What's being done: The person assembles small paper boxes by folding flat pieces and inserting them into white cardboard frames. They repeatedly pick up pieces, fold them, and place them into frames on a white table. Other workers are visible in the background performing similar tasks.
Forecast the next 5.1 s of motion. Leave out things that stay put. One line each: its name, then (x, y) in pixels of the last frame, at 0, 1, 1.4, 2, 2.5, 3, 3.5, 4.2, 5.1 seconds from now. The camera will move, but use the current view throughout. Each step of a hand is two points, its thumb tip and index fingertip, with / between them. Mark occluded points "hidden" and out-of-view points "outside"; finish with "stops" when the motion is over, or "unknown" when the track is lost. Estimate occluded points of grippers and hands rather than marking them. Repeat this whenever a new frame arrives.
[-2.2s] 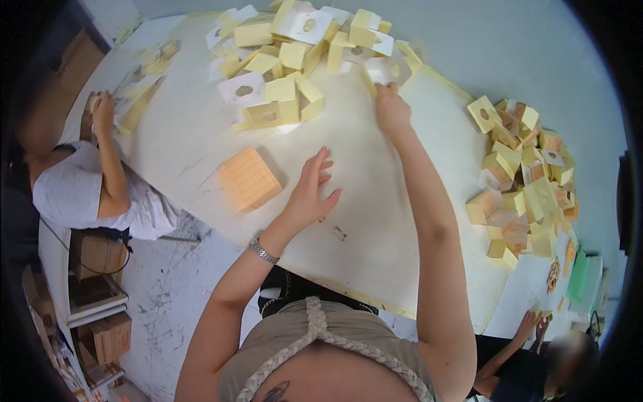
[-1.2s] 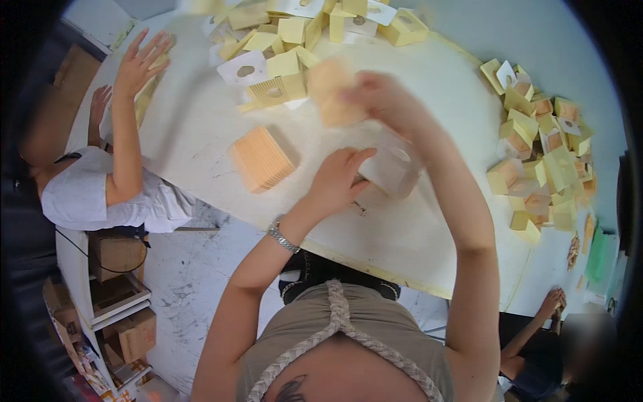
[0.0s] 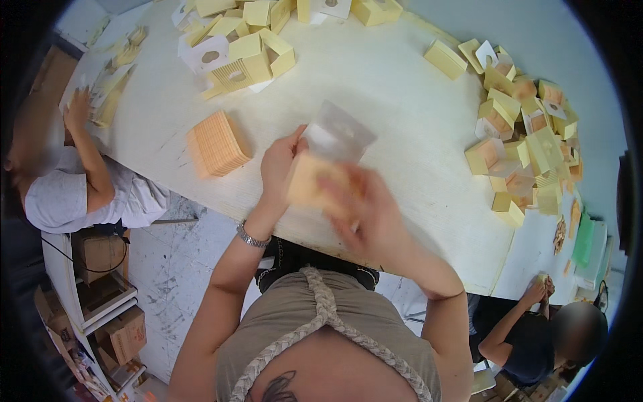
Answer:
yellow and white paper box: (337, 139) (336, 155) (337, 147) (338, 149) (338, 154) (342, 151) (471, 67) hidden hidden
tan cardboard insert: (323, 185) (335, 170) (338, 156) (342, 156) (342, 161) (339, 157) (466, 72) hidden hidden
yellow and white paper box: (445, 59) (445, 59) (445, 59) (445, 59) (445, 59) (445, 59) (445, 59) (321, 127) (331, 127)
left hand: (304, 147)/(304, 130) (331, 195)/(324, 146) (331, 181)/(321, 136) (337, 185)/(319, 149) (335, 186)/(318, 142) (329, 185)/(316, 142) (318, 171)/(290, 116) (335, 148)/(310, 110) (328, 153)/(311, 114)
right hand: (341, 213)/(328, 179) (358, 189)/(339, 167) (362, 170)/(357, 144) (365, 156)/(362, 141) (357, 179)/(354, 160) (340, 185)/(335, 160) (456, 92)/(468, 75) (273, 139)/(278, 116) (399, 139)/(403, 118)

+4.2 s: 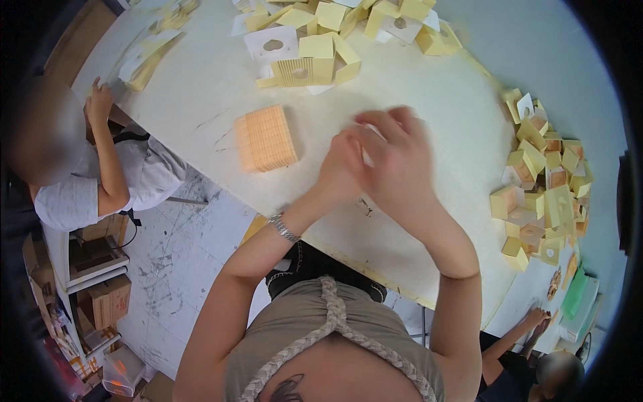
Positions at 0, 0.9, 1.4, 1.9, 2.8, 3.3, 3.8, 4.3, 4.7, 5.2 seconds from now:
yellow and white paper box: (370, 144) (381, 147) (382, 159) (383, 157) (385, 157) (387, 163) (386, 163) hidden hidden hidden
tan cardboard insert: hidden (429, 161) (380, 168) (375, 165) (382, 163) (383, 167) (383, 167) hidden hidden hidden
yellow and white paper box: (302, 65) (302, 65) (302, 65) (302, 65) (302, 65) (302, 65) (302, 65) (314, 60) (329, 78) (374, 205)
yellow and white paper box: (346, 58) (346, 58) (346, 58) (346, 58) (346, 58) (346, 58) (346, 58) (350, 50) (346, 42) (339, 63)
left hand: (383, 169)/(364, 125) (373, 171)/(367, 130) (372, 185)/(371, 137) (372, 183)/(365, 136) (371, 189)/(362, 143) (372, 187)/(366, 138) (371, 188)/(369, 138) (355, 155)/(351, 130) (350, 149)/(350, 130) (373, 185)/(377, 157)
right hand: (335, 149)/(345, 127) (437, 172)/(445, 153) (399, 184)/(385, 167) (391, 185)/(391, 161) (406, 186)/(402, 163) (378, 196)/(378, 168) (399, 195)/(396, 182) (358, 70)/(356, 44) (355, 74)/(345, 55) (405, 135)/(388, 131)

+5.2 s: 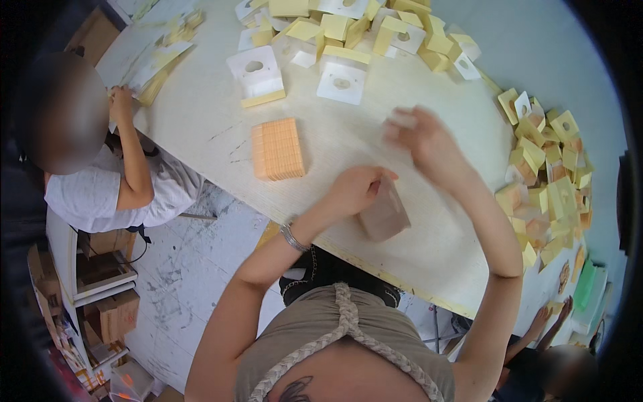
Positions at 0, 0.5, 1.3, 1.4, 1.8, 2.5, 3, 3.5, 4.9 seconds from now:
yellow and white paper box: (383, 209) (404, 163) (391, 161) (388, 165) (383, 162) (387, 166) (389, 165) (389, 166) (409, 165)
tan cardboard insert: hidden (275, 143) (452, 94) (444, 160) (427, 220) (386, 172) (388, 170) (389, 173) (405, 171)
left hand: (380, 190)/(382, 164) (385, 195)/(391, 164) (376, 187)/(378, 142) (370, 187)/(373, 139) (368, 186)/(368, 137) (367, 195)/(367, 148) (368, 191)/(368, 146) (367, 192)/(366, 144) (371, 196)/(369, 143)
right hand: (409, 140)/(392, 137) (290, 155)/(291, 155) (460, 92)/(448, 80) (455, 150)/(444, 143) (431, 239)/(428, 214) (414, 189)/(406, 168) (411, 189)/(404, 169) (396, 197)/(392, 183) (423, 185)/(423, 178)

